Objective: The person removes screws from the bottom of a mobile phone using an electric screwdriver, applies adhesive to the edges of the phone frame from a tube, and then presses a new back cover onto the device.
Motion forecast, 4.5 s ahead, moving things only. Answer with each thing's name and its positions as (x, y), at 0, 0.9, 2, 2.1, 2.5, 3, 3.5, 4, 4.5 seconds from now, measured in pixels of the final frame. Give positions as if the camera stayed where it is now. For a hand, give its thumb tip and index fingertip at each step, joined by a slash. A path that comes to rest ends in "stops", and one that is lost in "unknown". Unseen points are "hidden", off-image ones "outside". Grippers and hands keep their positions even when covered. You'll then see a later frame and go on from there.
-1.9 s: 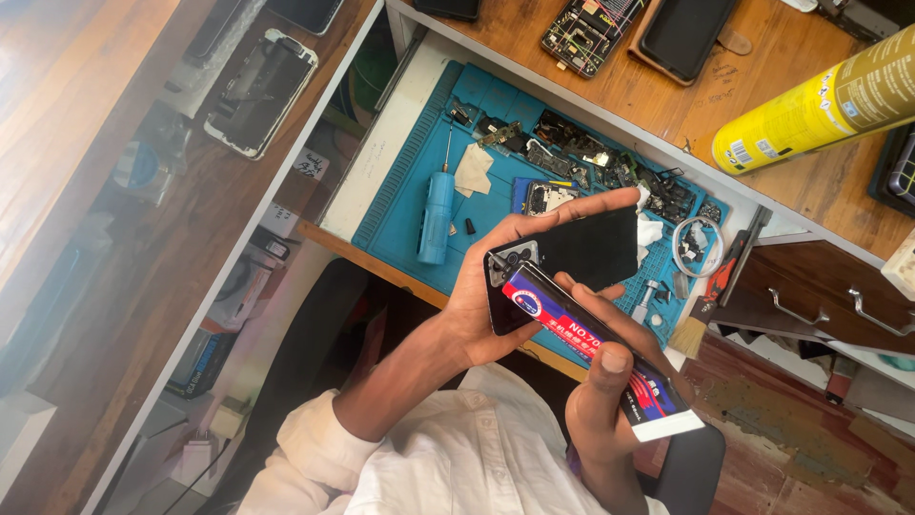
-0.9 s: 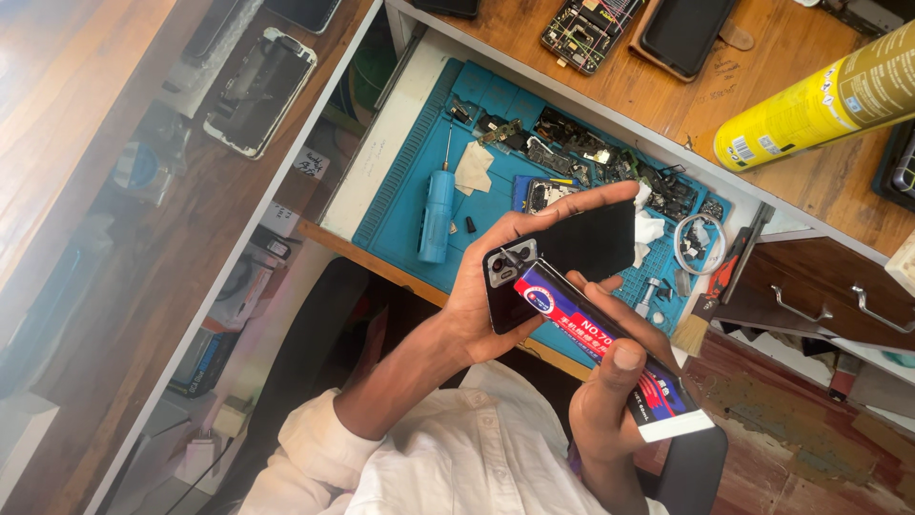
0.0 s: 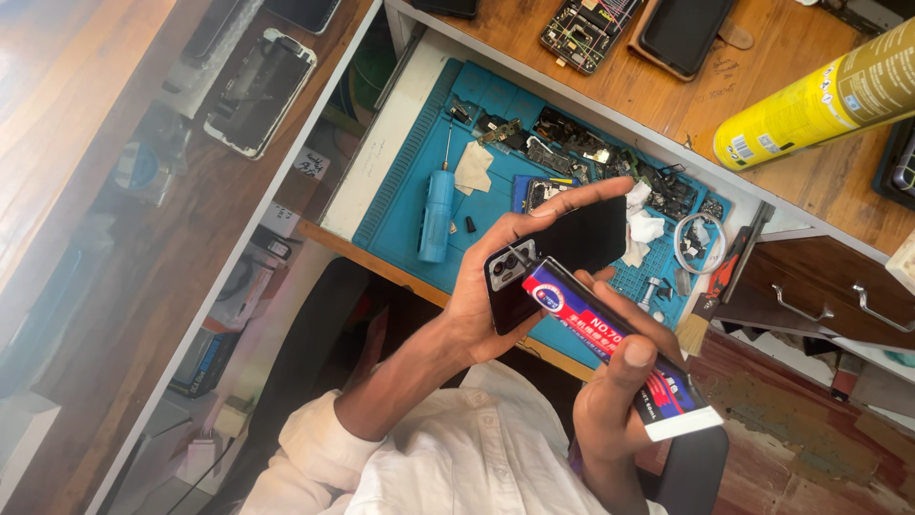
red and blue adhesive tube: (615, 342) (620, 337) (627, 331) (633, 325) (632, 330) (642, 324) (646, 321) (642, 323) (652, 320)
left hand: (541, 212)/(620, 186) (540, 210)/(620, 184) (528, 188)/(616, 181) stops
right hand: (636, 347)/(609, 297) (640, 340)/(614, 293) (651, 325)/(625, 289) (655, 325)/(631, 288) (658, 325)/(634, 290) (664, 323)/(641, 288) (669, 319)/(652, 286) (668, 318)/(648, 284) (677, 314)/(651, 282)

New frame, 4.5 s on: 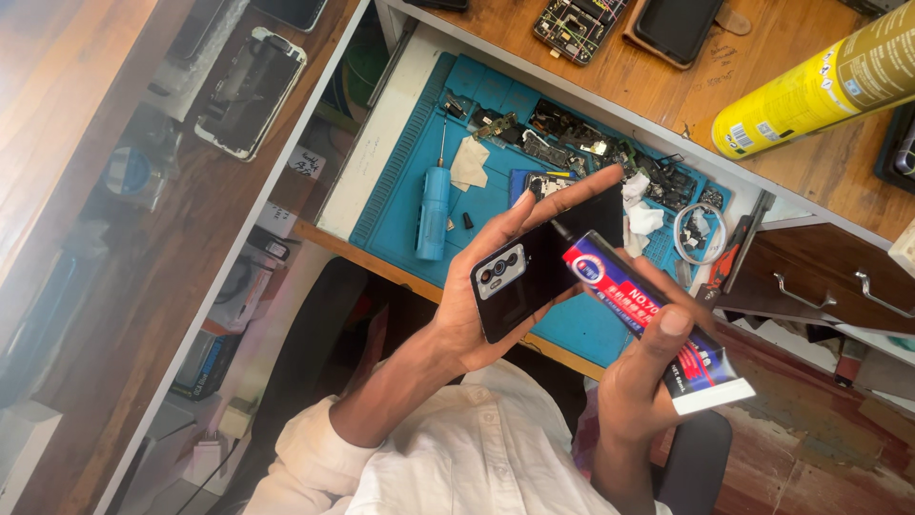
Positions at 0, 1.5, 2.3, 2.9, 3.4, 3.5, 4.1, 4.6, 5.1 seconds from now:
red and blue adhesive tube: (650, 316) (665, 306) (675, 297) (694, 303) (688, 304) (687, 305) (692, 302) stops
right hand: (675, 310)/(649, 278) (691, 304)/(671, 270) (705, 294)/(683, 262) (721, 302)/(703, 274) (713, 305)/(691, 271) (712, 305)/(689, 272) (717, 298)/(696, 268) (717, 293)/(696, 266) (720, 290)/(698, 260)

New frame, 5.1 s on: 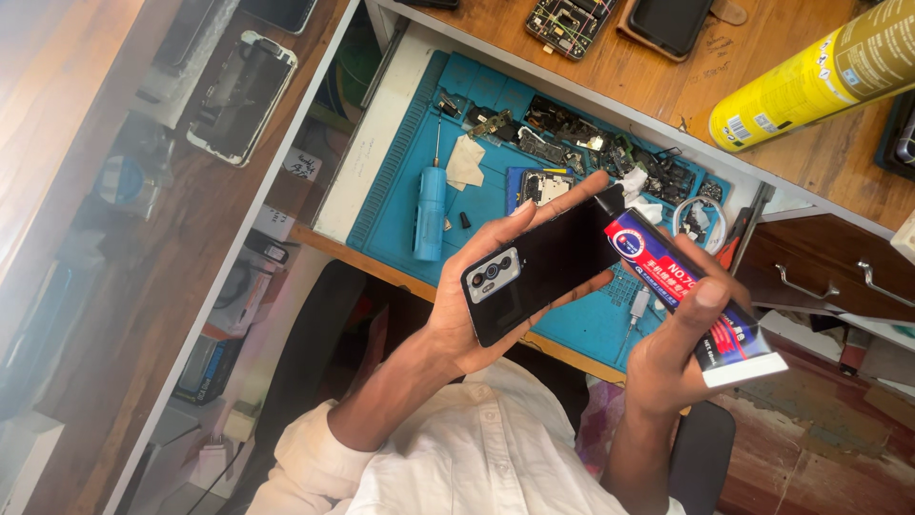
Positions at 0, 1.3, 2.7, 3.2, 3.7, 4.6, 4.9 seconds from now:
black phone back cover with camera lenses: (545, 263) (527, 261) (541, 282) (544, 283) (548, 286) stops
red and blue adhesive tube: (688, 292) (725, 276) (632, 309) (636, 311) (652, 313) (663, 314) (663, 317)
left hand: (523, 197)/(600, 182) (481, 232)/(525, 140) (500, 221)/(574, 167) (510, 223)/(579, 168) (516, 230)/(583, 177) (513, 238)/(577, 177) (513, 239)/(577, 176)
right hand: (717, 286)/(696, 255) (778, 280)/(723, 238) (647, 313)/(646, 263) (654, 315)/(648, 268) (666, 315)/(657, 274) (679, 313)/(666, 274) (679, 314)/(660, 277)

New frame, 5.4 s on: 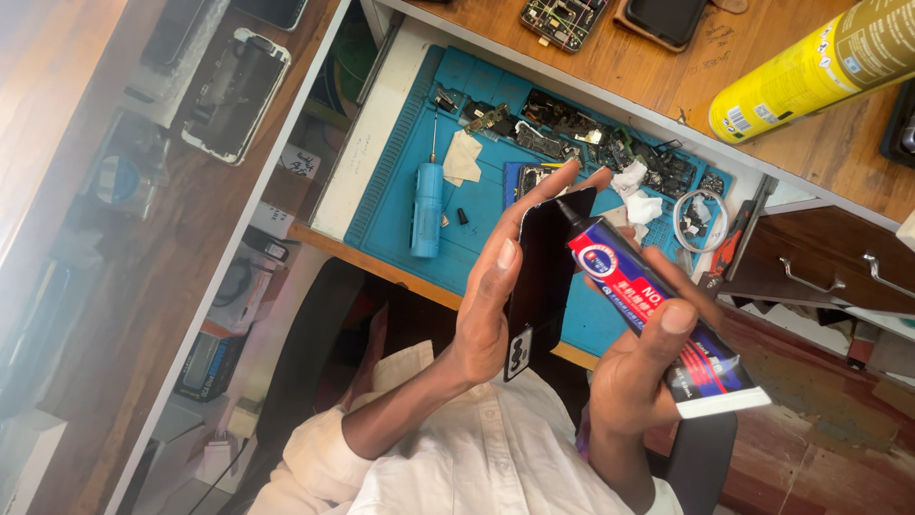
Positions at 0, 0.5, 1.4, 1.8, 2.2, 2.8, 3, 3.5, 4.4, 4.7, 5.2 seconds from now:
black phone back cover with camera lenses: (545, 280) (545, 280) (543, 280) (545, 280) (546, 280) (544, 280) (546, 281) (541, 279) (586, 274) (588, 296) (558, 258)
red and blue adhesive tube: (659, 313) (671, 306) (660, 313) (675, 304) (677, 306) (677, 303) (678, 303) (695, 306) (738, 234) (744, 261) (642, 332)
left hand: (501, 240)/(569, 167) (503, 241)/(568, 173) (501, 243)/(569, 168) (503, 245)/(566, 173) (499, 244)/(567, 175) (498, 243)/(563, 173) (498, 242)/(563, 173) (486, 240)/(550, 161) (458, 196)/(587, 194) (540, 238)/(633, 247) (522, 208)/(604, 200)
right hand: (678, 308)/(662, 268) (688, 302)/(672, 268) (682, 304)/(662, 270) (693, 298)/(677, 267) (695, 298)/(678, 269) (694, 294)/(682, 262) (699, 293)/(683, 265) (728, 306)/(703, 265) (800, 258)/(732, 229) (814, 263)/(739, 228) (664, 336)/(643, 291)

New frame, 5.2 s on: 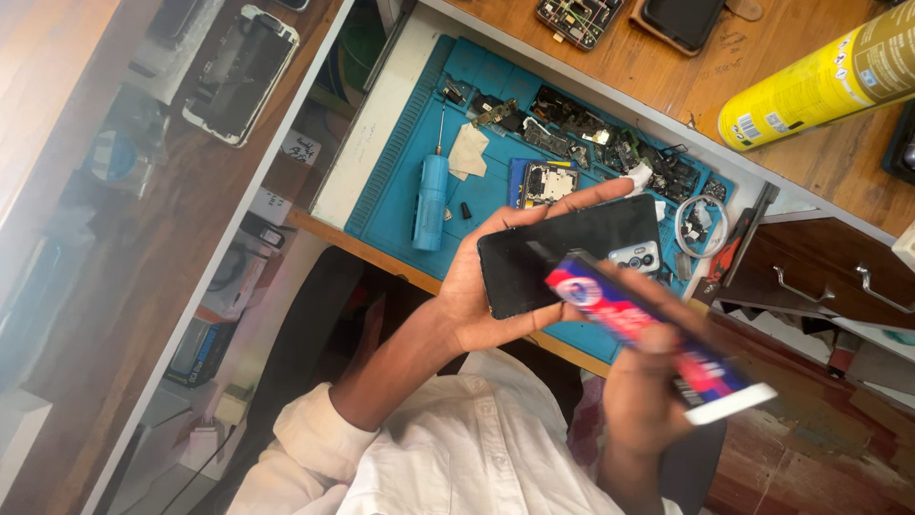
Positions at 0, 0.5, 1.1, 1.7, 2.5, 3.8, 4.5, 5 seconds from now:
red and blue adhesive tube: (650, 332) (595, 335) (583, 330) (584, 333) (610, 333) (609, 335) (625, 324) (623, 327)
left hand: (534, 203)/(618, 198) (551, 206)/(637, 198) (543, 209)/(630, 195) (544, 207)/(634, 191) (547, 206)/(634, 187) (545, 202)/(627, 183) (542, 180)/(629, 177) (536, 180)/(626, 179)
right hand: (675, 337)/(652, 292) (593, 325)/(589, 285) (580, 319)/(580, 282) (586, 320)/(584, 282) (609, 320)/(601, 287) (613, 321)/(605, 289) (628, 313)/(620, 282) (631, 314)/(625, 284)

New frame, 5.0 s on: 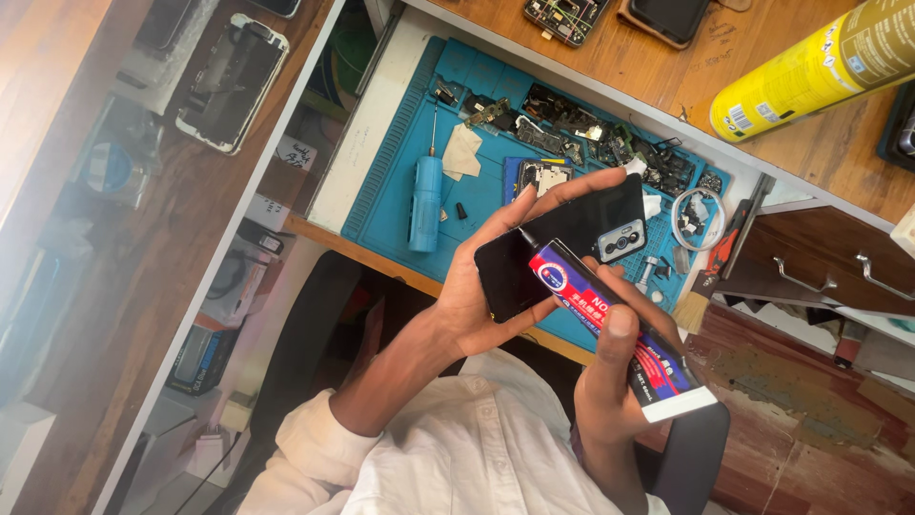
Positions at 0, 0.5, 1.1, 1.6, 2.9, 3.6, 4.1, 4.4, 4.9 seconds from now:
red and blue adhesive tube: (616, 325) (631, 321) (642, 314) (648, 313) (676, 310) (659, 315) (677, 315) stops
left hand: (525, 181)/(615, 177) (527, 181)/(614, 184) (530, 177)/(616, 177) (528, 185)/(611, 181) (537, 200)/(613, 170) (535, 202)/(612, 183) (536, 211)/(620, 185) stops
right hand: (624, 312)/(618, 282) (632, 308)/(626, 278) (643, 302)/(636, 272) (654, 301)/(645, 272) (687, 299)/(681, 274) (671, 305)/(664, 277) (685, 306)/(680, 276) (689, 309)/(684, 278) (694, 306)/(692, 279)

